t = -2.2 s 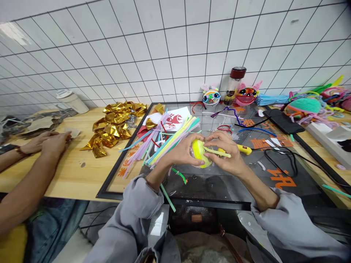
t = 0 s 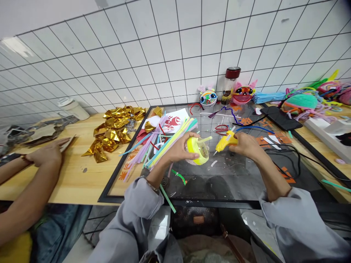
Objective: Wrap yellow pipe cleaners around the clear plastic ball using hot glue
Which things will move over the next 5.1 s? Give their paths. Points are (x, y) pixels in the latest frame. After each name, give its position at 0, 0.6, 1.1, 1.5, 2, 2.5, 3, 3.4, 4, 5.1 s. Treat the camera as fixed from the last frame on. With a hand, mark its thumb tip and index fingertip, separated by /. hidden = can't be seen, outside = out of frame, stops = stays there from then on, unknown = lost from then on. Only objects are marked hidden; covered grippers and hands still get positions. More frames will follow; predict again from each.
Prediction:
yellow pipe cleaner: (205, 140) (211, 148) (208, 129) (207, 125) (209, 125) (205, 124) (199, 120) (200, 120) (203, 121) (205, 121)
yellow hot glue gun: (227, 141) (225, 145) (225, 145) (225, 145) (225, 145) (225, 145) (225, 143) (229, 127) (223, 126) (222, 127)
right hand: (230, 146)/(231, 143) (214, 144)/(211, 137) (198, 134)/(199, 140) (196, 133)/(201, 140) (196, 136)/(202, 142) (199, 136)/(201, 138) (225, 154)/(232, 146) (230, 135)/(234, 128) (225, 133)/(227, 128) (226, 134)/(227, 129)

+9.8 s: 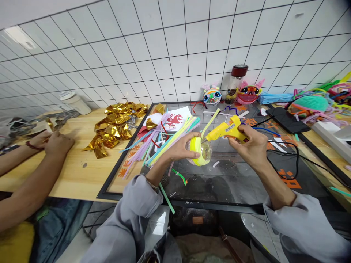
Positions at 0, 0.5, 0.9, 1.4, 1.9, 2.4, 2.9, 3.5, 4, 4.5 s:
yellow pipe cleaner: (210, 122) (209, 121) (209, 122) (204, 133) (207, 142) (204, 146) (204, 147) (204, 148) stops
yellow hot glue gun: (227, 129) (231, 130) (230, 149) (250, 152) stops
right hand: (229, 136)/(233, 133) (232, 138)/(234, 135) (234, 155)/(236, 152) (211, 128)/(201, 127) (212, 143)/(207, 145) (213, 143)/(206, 146) (213, 144)/(207, 149) (212, 146)/(208, 150) (212, 147)/(209, 152) (210, 149)/(211, 155)

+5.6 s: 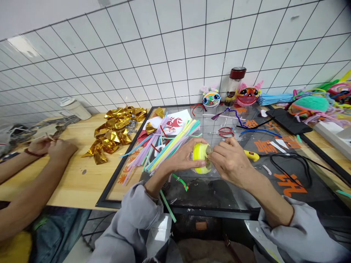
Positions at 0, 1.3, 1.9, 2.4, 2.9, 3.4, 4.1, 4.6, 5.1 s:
yellow pipe cleaner: (207, 156) (213, 162) (219, 169) stops
left hand: (207, 165)/(207, 144) (205, 157)/(206, 145) stops
right hand: (211, 155)/(212, 162) (209, 163)/(208, 164) (217, 152)/(205, 151) (217, 151)/(204, 149) (221, 148)/(207, 143) (216, 155)/(197, 152) (216, 155)/(197, 147) (220, 154)/(202, 145) (216, 155)/(196, 147)

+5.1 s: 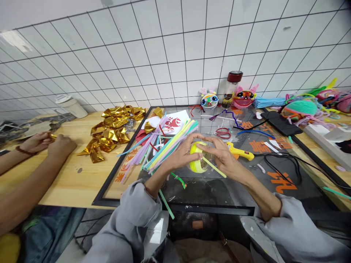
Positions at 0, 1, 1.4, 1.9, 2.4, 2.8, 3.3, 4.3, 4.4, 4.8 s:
yellow hot glue gun: (237, 151) (237, 151) (237, 151) (237, 151) (237, 151) (237, 151) (237, 151) (237, 151) (237, 151) (228, 150)
right hand: (213, 154)/(194, 146) (217, 150)/(200, 144) (214, 152)/(197, 147) (213, 152)/(196, 143) (207, 155)/(194, 144) (208, 153)/(195, 145) (208, 147)/(197, 142) (236, 139)/(238, 154) (237, 133)/(241, 145) (234, 156)/(234, 150)

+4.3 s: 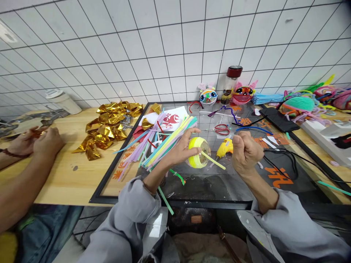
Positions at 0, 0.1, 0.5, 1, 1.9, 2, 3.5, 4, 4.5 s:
yellow pipe cleaner: (213, 160) (213, 160) (213, 159) (213, 159) (213, 157) (213, 158) (210, 156) stops
yellow hot glue gun: (226, 148) (226, 148) (227, 147) (235, 142) (242, 145) stops
right hand: (236, 135)/(238, 150) (237, 129)/(240, 141) (233, 153)/(233, 146) (236, 145)/(244, 142) (228, 127)/(227, 129) (221, 129)/(222, 126) (210, 143)/(197, 140) (209, 144)/(193, 138) (211, 143)/(198, 140)

